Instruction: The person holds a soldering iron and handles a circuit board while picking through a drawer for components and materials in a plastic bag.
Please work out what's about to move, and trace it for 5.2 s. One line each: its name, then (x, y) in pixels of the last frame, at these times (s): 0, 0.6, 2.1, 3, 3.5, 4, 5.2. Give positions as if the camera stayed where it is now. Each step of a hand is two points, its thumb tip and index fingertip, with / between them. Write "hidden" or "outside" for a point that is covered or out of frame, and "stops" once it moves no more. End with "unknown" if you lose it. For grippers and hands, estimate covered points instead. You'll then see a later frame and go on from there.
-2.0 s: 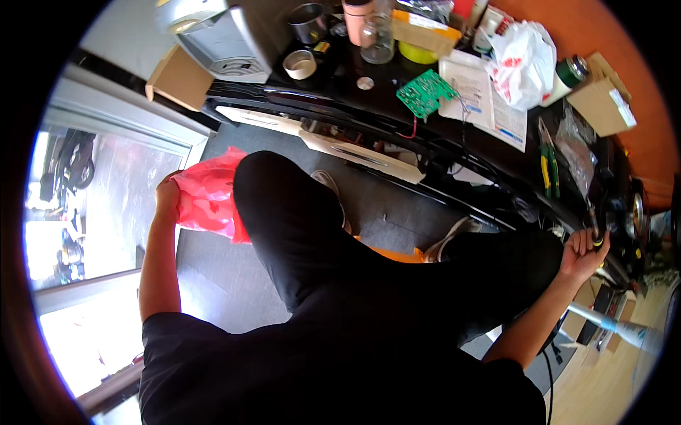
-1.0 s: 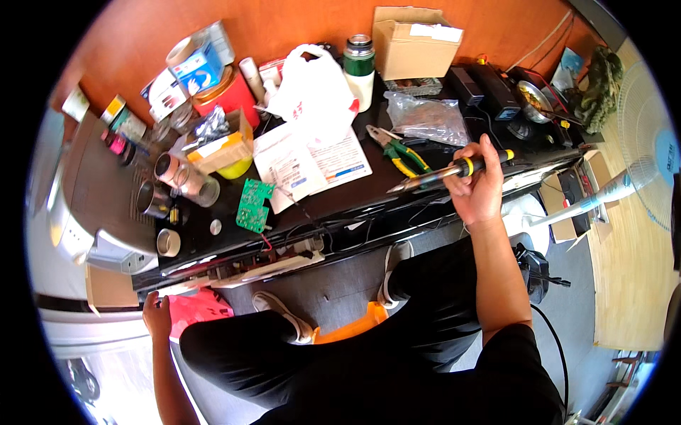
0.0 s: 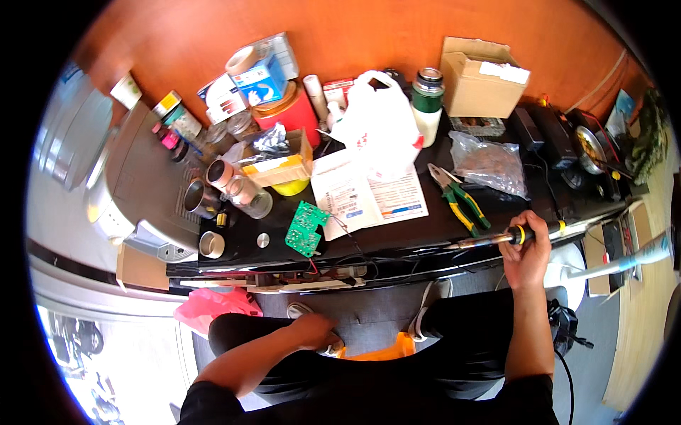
soldering iron with black and yellow handle: (509, 236) (509, 227) (530, 224) (538, 226) stops
white plastic bag with red print: (379, 125) (379, 125) (282, 93) (351, 128) (384, 147) (390, 140) (388, 138)
left hand: (337, 341)/(332, 329) (353, 335)/(353, 322) (258, 61)/(265, 51) (337, 98)/(336, 87) (387, 183)/(370, 132) (383, 160)/(374, 133) (348, 142)/(342, 108)
right hand: (533, 217)/(523, 224) (533, 205)/(524, 216) (556, 204)/(546, 215) (562, 208)/(552, 218) stops

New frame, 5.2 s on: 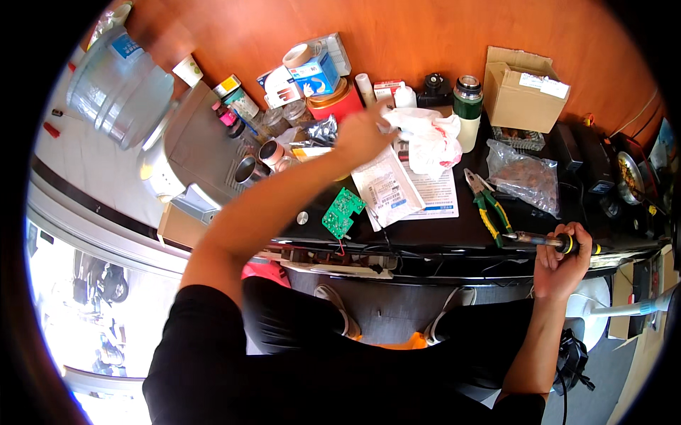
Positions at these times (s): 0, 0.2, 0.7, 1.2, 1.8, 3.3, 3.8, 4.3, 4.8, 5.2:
soldering iron with black and yellow handle: (558, 242) (552, 241) (548, 236) (546, 235) (542, 227) (528, 219) (539, 221) (537, 222) (552, 237) (573, 244)
small cardboard box of components: (314, 143) (314, 143) (312, 127) (237, 185) (273, 215) (353, 297) (350, 292) (361, 295) (377, 306) hidden
left hand: (391, 137)/(388, 106) (328, 128)/(326, 105) (314, 135)/(317, 126) (243, 203)/(249, 194) (286, 237)/(291, 227) (357, 311)/(358, 309) (360, 308)/(361, 304) (357, 309)/(360, 300) (365, 313)/(369, 304) (417, 311)/(418, 301)
right hand: (583, 225)/(572, 236) (579, 223)/(568, 236) (573, 218)/(563, 230) (570, 218)/(562, 227) (564, 212)/(555, 218) (550, 203)/(540, 210) (563, 205)/(552, 214) (559, 213)/(547, 221) (575, 233)/(562, 244) (596, 243)/(578, 250)

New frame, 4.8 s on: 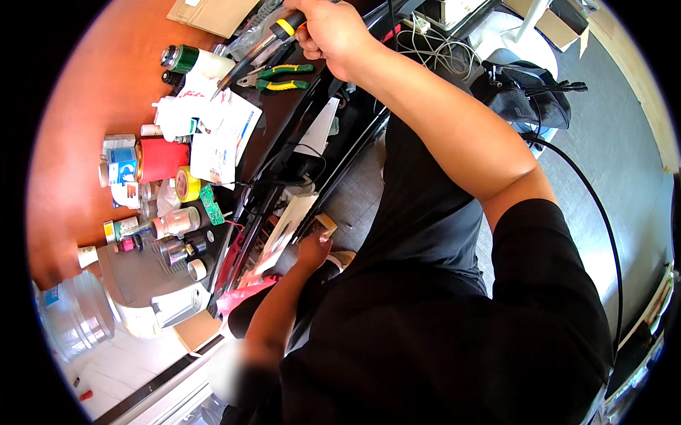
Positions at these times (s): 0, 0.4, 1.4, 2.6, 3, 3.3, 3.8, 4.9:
soldering iron with black and yellow handle: (275, 35) (288, 13) (282, 27) (320, 26) (327, 23) (325, 25) (326, 25) (323, 11)
white plastic bag with red print: (189, 104) (189, 104) (189, 104) (189, 104) (189, 104) (189, 104) (189, 104) (216, 92)
left hand: (331, 239)/(327, 231) (352, 196)/(349, 188) (353, 208)/(344, 195) (339, 224)/(337, 211) (306, 229)/(307, 219) (228, 192)/(226, 181) (161, 124)/(142, 126) (268, 93)/(243, 81)
right hand: (291, 4)/(292, 25) outside/(305, 7) outside/(302, 18) outside/(337, 9) outside/(342, 6) outside/(334, 9) outside/(332, 8) outside/(331, 3)

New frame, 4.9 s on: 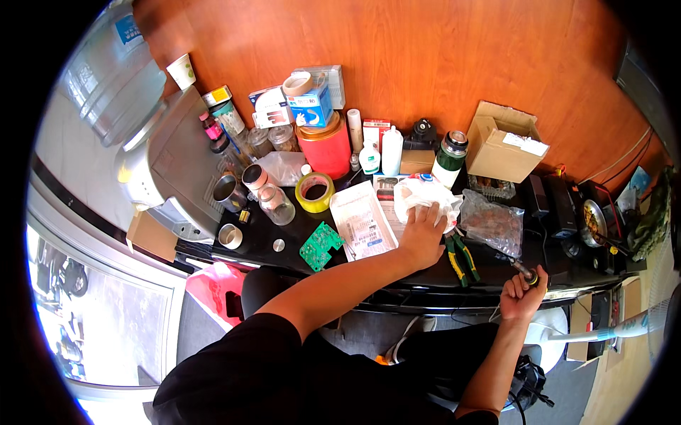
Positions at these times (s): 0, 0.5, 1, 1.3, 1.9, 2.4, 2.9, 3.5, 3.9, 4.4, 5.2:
soldering iron with black and yellow handle: (525, 272) (523, 271) (520, 271) (523, 274) (527, 274) (524, 277) (520, 277) (517, 274) (516, 274) (515, 275) (461, 240)
white plastic bag with red print: (427, 199) (427, 205) (412, 184) (384, 165) (380, 170) (387, 178) (417, 187) stops
left hand: (441, 245)/(443, 217) (425, 228)/(434, 194) (402, 186)/(402, 178) (365, 153)/(374, 145) (355, 134)/(383, 126) (371, 159)/(382, 150) (410, 190)/(408, 180) (381, 181)/(375, 169) (375, 259)/(382, 244) (376, 292)/(381, 282) (330, 248)/(330, 236)
right hand: (541, 266)/(533, 278) (539, 265)/(532, 275) (538, 264)/(531, 273) (541, 266)/(534, 277) (544, 268)/(537, 276) (541, 267)/(534, 276) (540, 268)/(530, 274) (537, 266)/(528, 275) (536, 267)/(528, 276) (532, 264)/(524, 274) (478, 225)/(470, 235)

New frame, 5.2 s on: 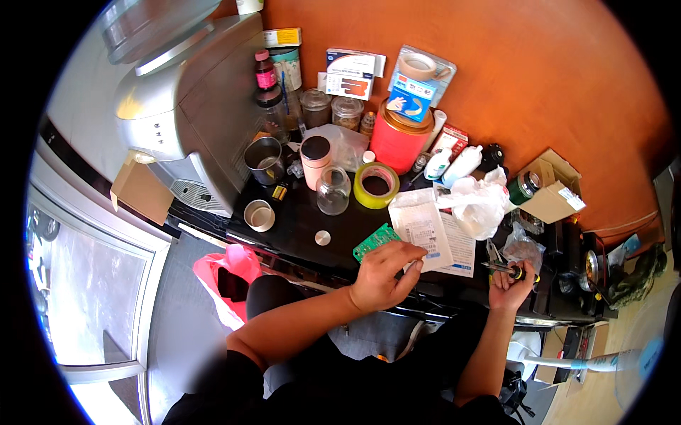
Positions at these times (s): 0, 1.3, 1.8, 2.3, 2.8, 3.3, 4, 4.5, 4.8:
left hand: (417, 264)/(423, 253) (459, 294)/(468, 280) (450, 303)/(460, 286) (325, 117)/(314, 102) (325, 148)/(315, 131) (319, 142)/(308, 132) (328, 137)/(311, 128) (309, 162)/(331, 145) (304, 173)/(328, 151)
right hand: (529, 261)/(521, 268) (523, 258)/(516, 264) stops

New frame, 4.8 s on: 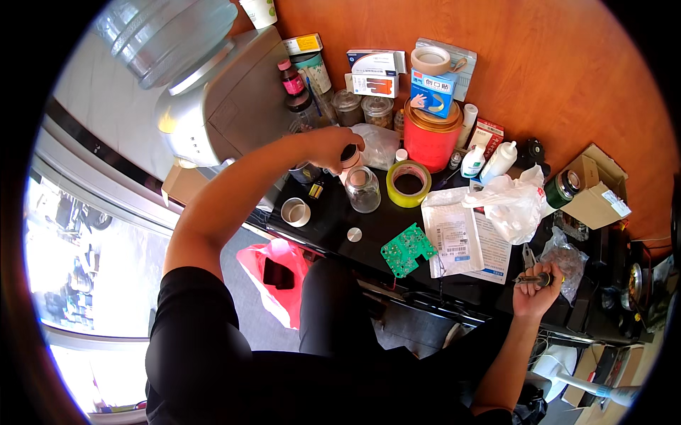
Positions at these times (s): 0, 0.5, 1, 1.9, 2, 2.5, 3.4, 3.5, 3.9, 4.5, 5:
pink thermos with black lid: (349, 160) (331, 163) (318, 131) (341, 139) (341, 153) (349, 160) (349, 162) (347, 161) stops
left hand: (337, 172)/(361, 150) (316, 169)/(335, 143) (304, 137)/(323, 111) (325, 145)/(344, 122) (328, 157)/(347, 133) (337, 172)/(357, 149) (336, 173)/(362, 143) (333, 172)/(360, 139) (360, 218)/(357, 206) (345, 273)/(344, 269) (347, 273)/(346, 269)

